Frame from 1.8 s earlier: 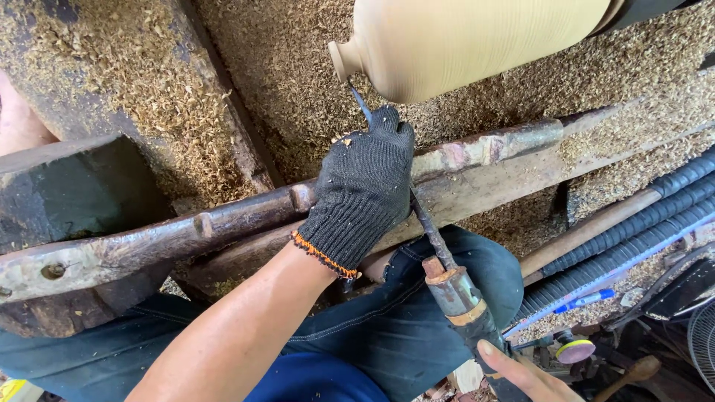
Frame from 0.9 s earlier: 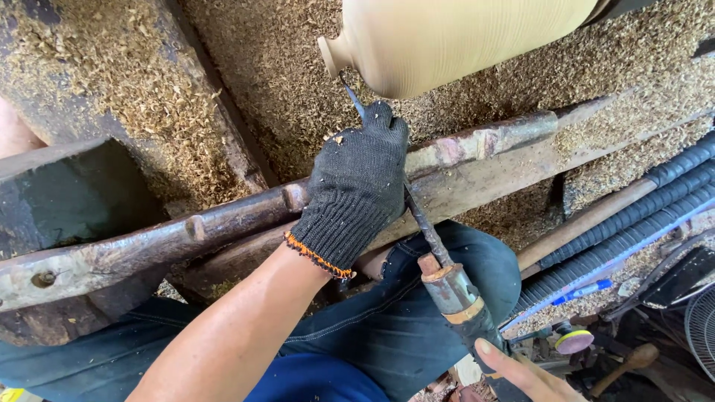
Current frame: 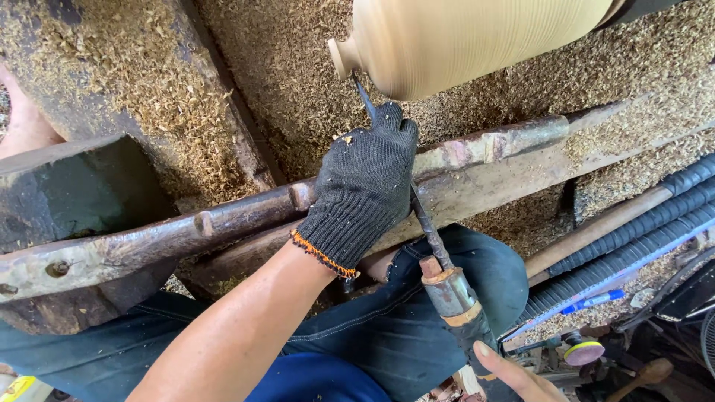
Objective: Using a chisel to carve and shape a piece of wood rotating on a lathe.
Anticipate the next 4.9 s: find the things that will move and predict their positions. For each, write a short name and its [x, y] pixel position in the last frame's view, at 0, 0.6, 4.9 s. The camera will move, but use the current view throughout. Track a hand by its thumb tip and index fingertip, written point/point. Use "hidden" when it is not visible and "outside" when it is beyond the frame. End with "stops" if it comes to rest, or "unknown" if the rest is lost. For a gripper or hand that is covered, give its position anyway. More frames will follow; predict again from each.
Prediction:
long steel chisel with black-wrapped wooden handle: [437, 245] [441, 245] [412, 262]
left hand: [399, 185]/[399, 144] [400, 187]/[397, 144] [371, 185]/[375, 163]
right hand: [501, 395]/[490, 347] [510, 395]/[497, 344] [478, 355]/[449, 370]

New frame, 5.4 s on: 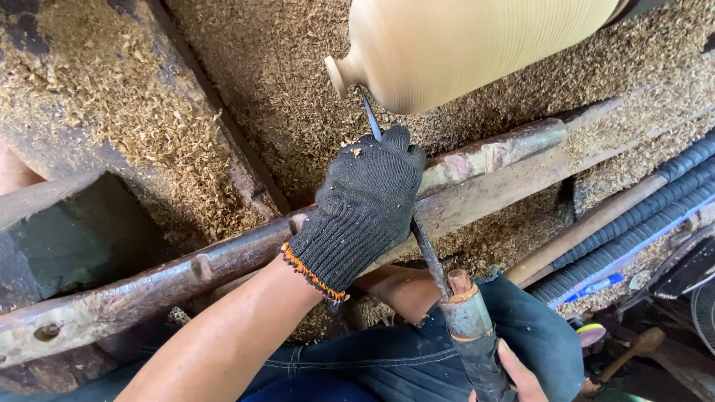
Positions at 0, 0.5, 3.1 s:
right hand: [500, 361]/[483, 349] [504, 360]/[483, 349] [508, 344]/[482, 345]

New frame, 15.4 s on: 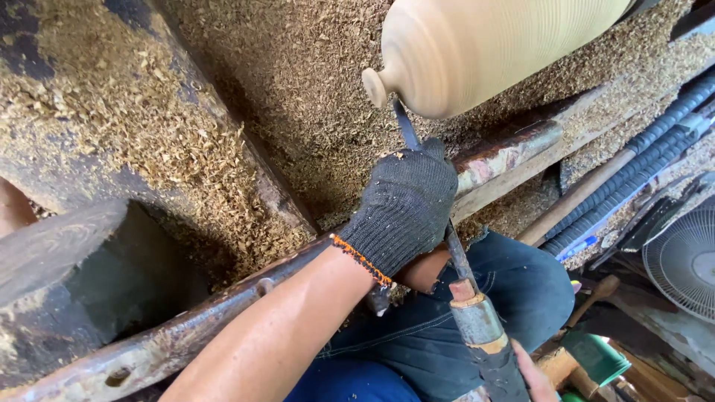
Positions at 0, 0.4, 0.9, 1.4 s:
long steel chisel with black-wrapped wooden handle: [460, 261] [458, 264] [446, 261] [444, 257]
left hand: [432, 200]/[427, 167] [431, 211]/[430, 181] [429, 216]/[432, 181] [436, 211]/[438, 179]
right hand: [509, 398]/[505, 369] [511, 367]/[499, 348] [493, 346]/[469, 351] [490, 340]/[464, 335]

